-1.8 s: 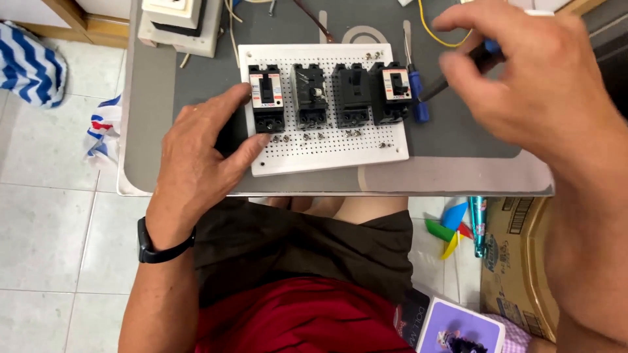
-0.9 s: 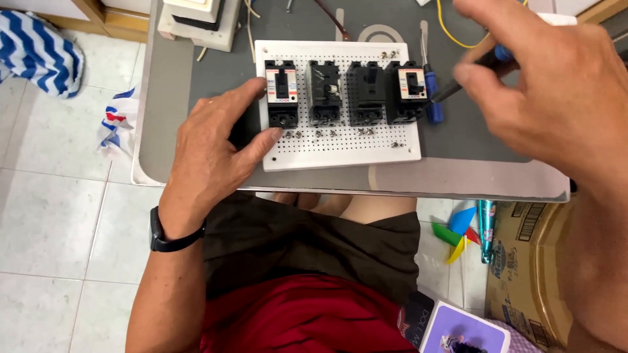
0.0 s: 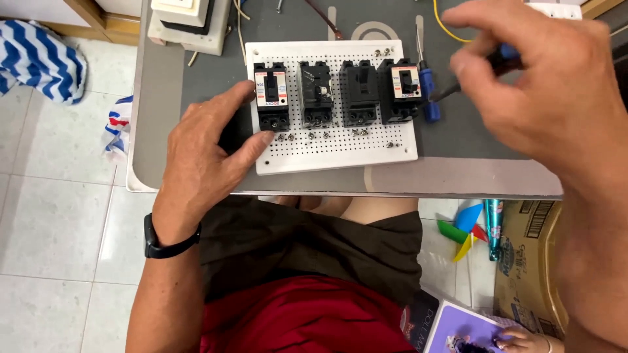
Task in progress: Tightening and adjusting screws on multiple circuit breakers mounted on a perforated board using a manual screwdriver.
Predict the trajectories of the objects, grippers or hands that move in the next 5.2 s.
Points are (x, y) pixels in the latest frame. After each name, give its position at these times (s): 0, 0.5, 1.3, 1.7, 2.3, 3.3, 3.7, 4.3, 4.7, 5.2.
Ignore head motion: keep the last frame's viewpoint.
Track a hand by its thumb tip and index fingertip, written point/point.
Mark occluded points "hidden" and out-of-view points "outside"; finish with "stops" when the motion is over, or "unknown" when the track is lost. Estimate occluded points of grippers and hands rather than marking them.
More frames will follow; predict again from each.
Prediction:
black and blue screwdriver: (461, 84) (447, 88) (455, 80) (455, 84) (448, 87) (458, 78) (462, 78) (455, 80) stops
left hand: (267, 134)/(253, 88) (268, 134)/(253, 88) (286, 160)/(258, 74) (282, 154)/(253, 74) (278, 148)/(254, 80) (274, 143)/(253, 80) stops
right hand: (466, 58)/(449, 22) (472, 80)/(428, 37) (467, 60)/(446, 20) (460, 60)/(448, 18) (464, 68)/(433, 38) (467, 47)/(459, 22) (469, 42)/(471, 21) (476, 65)/(454, 19) (463, 59)/(453, 25) (461, 50)/(443, 28)

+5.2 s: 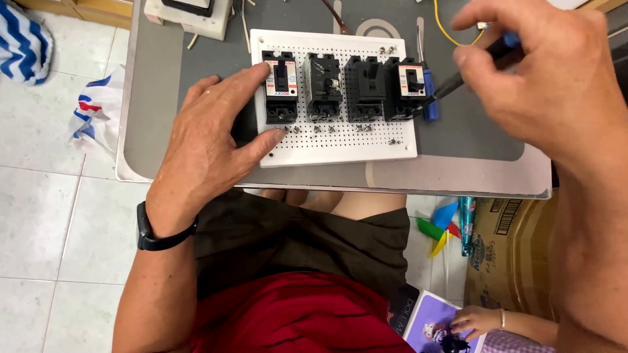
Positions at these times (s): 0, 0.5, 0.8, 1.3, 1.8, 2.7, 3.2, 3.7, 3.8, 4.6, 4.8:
black and blue screwdriver: (459, 79) (459, 80) (472, 81) (476, 90) (492, 102) (464, 78) (465, 78) (463, 95) (457, 94) (473, 115) (477, 107)
right hand: (470, 51)/(456, 28) (472, 64)/(453, 17) (481, 61)/(482, 19) (489, 74)/(487, 37) (479, 115)/(501, 93) (472, 73)/(465, 60) (478, 78)/(465, 36) (461, 98)/(482, 74) (463, 90)/(492, 77) (471, 113)/(468, 109) (469, 95)/(478, 83)

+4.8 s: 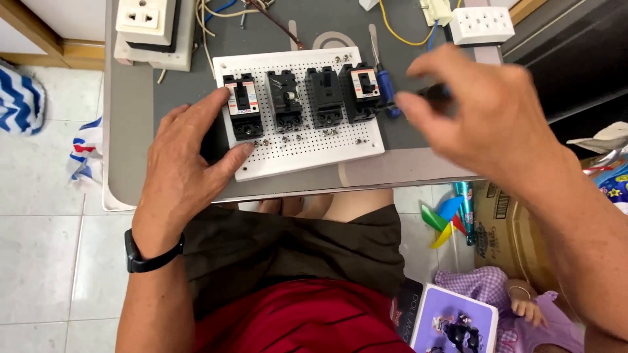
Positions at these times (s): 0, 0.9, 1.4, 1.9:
black and blue screwdriver: (420, 98) (399, 75) (441, 47) hidden
right hand: (411, 88)/(416, 77) (406, 62)/(391, 41) (425, 24)/(399, 26) (394, 16)/(386, 55)

